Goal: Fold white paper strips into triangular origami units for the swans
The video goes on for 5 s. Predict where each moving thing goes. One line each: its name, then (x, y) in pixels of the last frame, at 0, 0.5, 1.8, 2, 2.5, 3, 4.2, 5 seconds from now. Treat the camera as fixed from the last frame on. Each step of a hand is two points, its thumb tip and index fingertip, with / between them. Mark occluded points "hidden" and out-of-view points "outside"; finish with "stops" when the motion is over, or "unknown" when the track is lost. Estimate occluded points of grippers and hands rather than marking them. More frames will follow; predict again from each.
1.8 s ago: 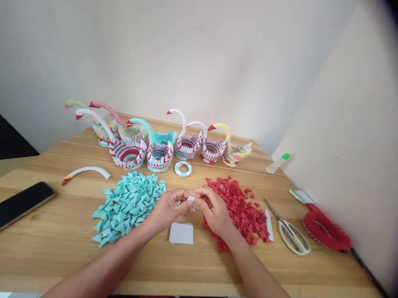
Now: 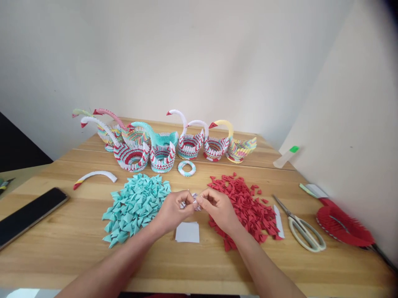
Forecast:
small white folded paper piece: (195, 201) (198, 199) (200, 198) (198, 199) (197, 196) (197, 194) (193, 192) (197, 197)
left hand: (198, 203)/(193, 210) (196, 198)/(196, 205) (197, 202)/(196, 207) (198, 202)/(195, 210) (197, 199)/(194, 205) (196, 197)/(194, 201) (195, 195)/(197, 200) (196, 199)/(198, 202)
right hand: (197, 197)/(200, 204) (201, 193)/(205, 202) (202, 194)/(206, 207) (200, 195)/(205, 208) (198, 198)/(201, 205) (201, 195)/(200, 202) (200, 201)/(192, 190) (199, 197)/(200, 199)

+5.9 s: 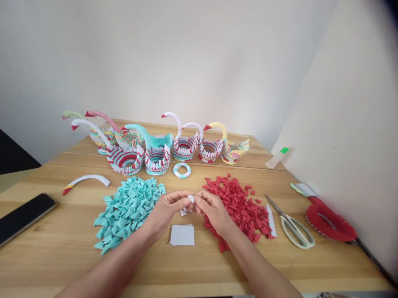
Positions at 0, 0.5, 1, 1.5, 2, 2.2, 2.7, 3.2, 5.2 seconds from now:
small white folded paper piece: (191, 199) (184, 193) (183, 190) (185, 196) (186, 198) (184, 198) (188, 201) (183, 195) (182, 193)
cream-handled scissors: (290, 224) (290, 224) (286, 219) (223, 245) (217, 238) (216, 237) (214, 237) (220, 239) (302, 231)
left hand: (191, 198)/(194, 198) (183, 191)/(183, 191) (181, 187)/(181, 190) (185, 191)/(185, 196) (185, 191)/(187, 196) (184, 191)/(186, 196) (188, 195)/(190, 199) (181, 189)/(184, 193) (182, 188)/(183, 192)
right hand: (195, 196)/(198, 208) (235, 189)/(230, 192) (288, 224)/(286, 219) (221, 241)/(210, 224) (216, 239)/(207, 224) (217, 240)/(207, 223) (216, 239)/(207, 223) (219, 242)/(211, 227) (276, 216)/(273, 209)

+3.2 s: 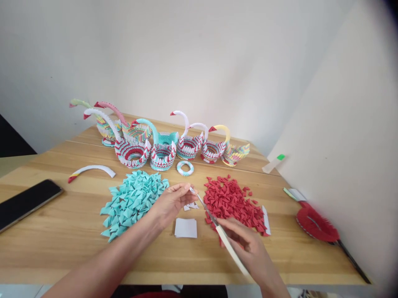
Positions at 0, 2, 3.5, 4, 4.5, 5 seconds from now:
small white folded paper piece: (192, 190) (190, 189) hidden hidden hidden (193, 210)
cream-handled scissors: (222, 233) (293, 230) (297, 236) stops
left hand: (191, 184)/(192, 189) (191, 184)/(190, 188) (193, 196)/(190, 197) (192, 201)/(192, 196) (188, 207)/(193, 203) (184, 212)/(197, 206)
right hand: (224, 235)/(215, 222) (273, 216)/(269, 210) unknown

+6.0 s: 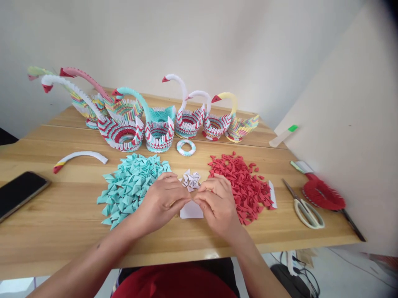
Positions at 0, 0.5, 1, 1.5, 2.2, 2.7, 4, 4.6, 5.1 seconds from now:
small white folded paper piece: (192, 199) (193, 200) (189, 191) (182, 186) (186, 188) (186, 185) (185, 185) (184, 184) (180, 180)
cream-handled scissors: (303, 207) (303, 207) (303, 207) (303, 207) (302, 203) (276, 207) (216, 229) (212, 229) (222, 228)
left hand: (192, 196)/(191, 204) (192, 199)/(195, 196) (189, 190)/(188, 188) (180, 184)/(181, 181) (185, 188)/(184, 182) (187, 183)/(190, 183) (185, 183)/(188, 184) (184, 183)/(189, 184) (182, 179)/(185, 180)
right hand: (199, 194)/(195, 200) (193, 194)/(192, 203) (192, 195)/(190, 195) (208, 192)/(201, 185) (301, 208)/(298, 204) (279, 216)/(274, 199) (215, 232)/(206, 218) (216, 233)/(207, 216) (221, 230)/(214, 213)

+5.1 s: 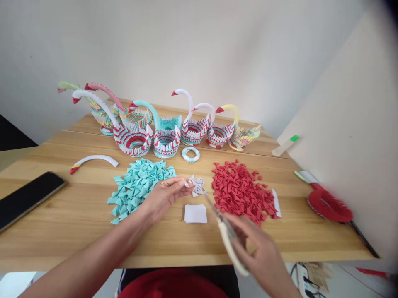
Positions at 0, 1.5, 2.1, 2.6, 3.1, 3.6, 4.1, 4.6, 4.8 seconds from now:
small white folded paper piece: (187, 185) (198, 202) stops
cream-handled scissors: (226, 233) (293, 217) stops
left hand: (189, 183)/(191, 184) (169, 192)/(175, 191) (167, 198)/(172, 194) (172, 193)/(168, 197) (176, 212)/(175, 194) (172, 204)/(173, 193) (163, 206)/(166, 201) (162, 205)/(167, 204) (162, 204)/(166, 200)

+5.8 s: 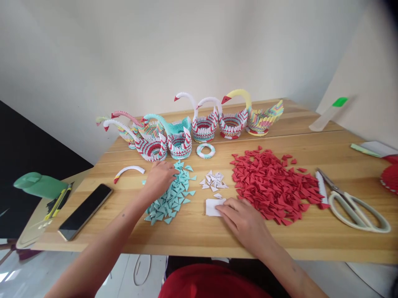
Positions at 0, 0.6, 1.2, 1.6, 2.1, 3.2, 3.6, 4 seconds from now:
left hand: (174, 175)/(177, 174) (173, 171)/(172, 173) (169, 174)/(168, 178) (175, 180)/(175, 179) (174, 173)/(173, 178) (207, 195)/(214, 184) (204, 200)/(204, 178) (204, 194)/(204, 194)
right hand: (224, 209)/(217, 209) (224, 209)/(218, 209) (224, 209)/(218, 210) (225, 209)/(218, 210) (222, 210)/(217, 210) (212, 199)/(205, 189) (205, 195)/(202, 197) (208, 192)/(204, 192)

